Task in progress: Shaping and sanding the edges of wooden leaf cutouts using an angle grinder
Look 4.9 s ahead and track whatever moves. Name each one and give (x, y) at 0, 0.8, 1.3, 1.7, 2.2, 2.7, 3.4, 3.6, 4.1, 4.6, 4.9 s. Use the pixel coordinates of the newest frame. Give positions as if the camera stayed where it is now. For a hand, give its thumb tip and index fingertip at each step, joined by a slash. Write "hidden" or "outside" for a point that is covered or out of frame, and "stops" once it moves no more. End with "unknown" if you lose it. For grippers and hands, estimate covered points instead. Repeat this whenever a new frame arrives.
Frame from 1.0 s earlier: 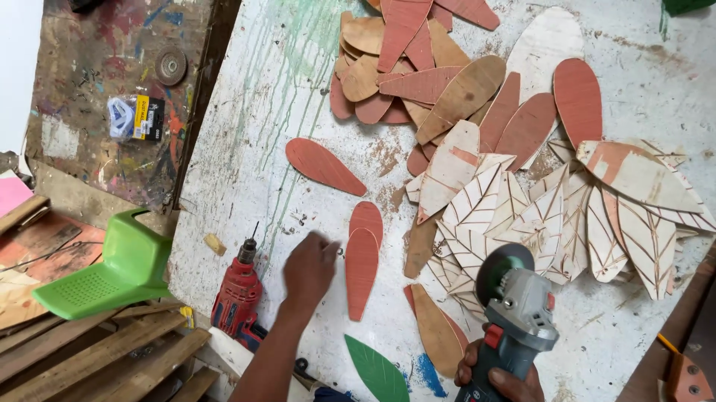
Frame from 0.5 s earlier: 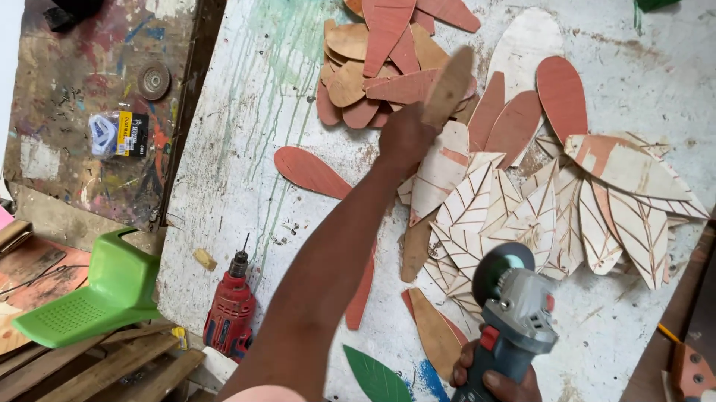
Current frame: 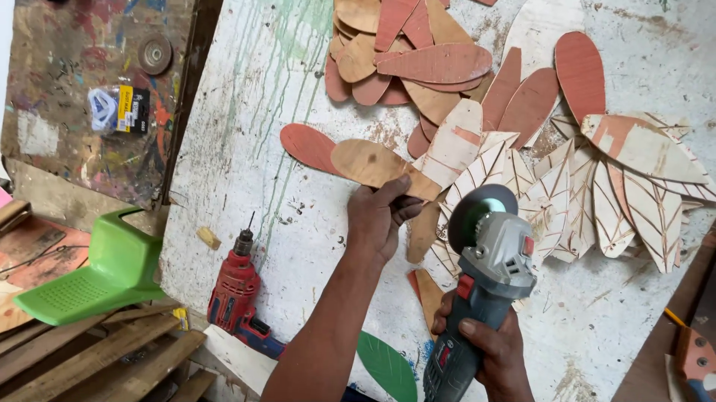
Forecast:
angle grinder: (483, 285) (483, 289) (511, 288) (519, 296) (497, 281) (490, 286) (505, 292) (522, 303) (523, 313) (592, 344) (615, 360)
tan wooden cutout with a knot: (383, 169) (408, 193) (352, 218) stops
reddish wooden cutout: (434, 63) (434, 63) (434, 63) (457, 55) (414, 108) (411, 181) (409, 201) (370, 251) (396, 244) stops
white wooden leaf cutout: (450, 147) (450, 147) (450, 147) (450, 147) (450, 147) (450, 147) (450, 147) (450, 147) (459, 137) (462, 158) (470, 156)
bunch of white carved wooden leaves: (486, 179) (486, 179) (486, 179) (486, 179) (486, 179) (486, 179) (486, 179) (486, 179) (486, 179) (518, 208) (511, 216)
left hand: (408, 178)/(406, 183) (415, 214)/(418, 207) (338, 248)/(320, 271) (432, 83)/(429, 48) (413, 127)/(401, 121) (412, 187)/(408, 182) (396, 216)/(396, 197) (345, 248)/(332, 237) (460, 154)/(434, 132) (497, 237)/(491, 216) (481, 203)/(446, 147)
right hand: (464, 325)/(457, 288) (475, 337)/(455, 305) (502, 330)/(485, 292) (502, 344)/(489, 300) (479, 322)/(469, 285) (471, 323)/(462, 282) (493, 335)/(475, 301) (509, 339)/(494, 302) (509, 352)/(497, 311) (563, 391)/(554, 335) outside/(575, 345)

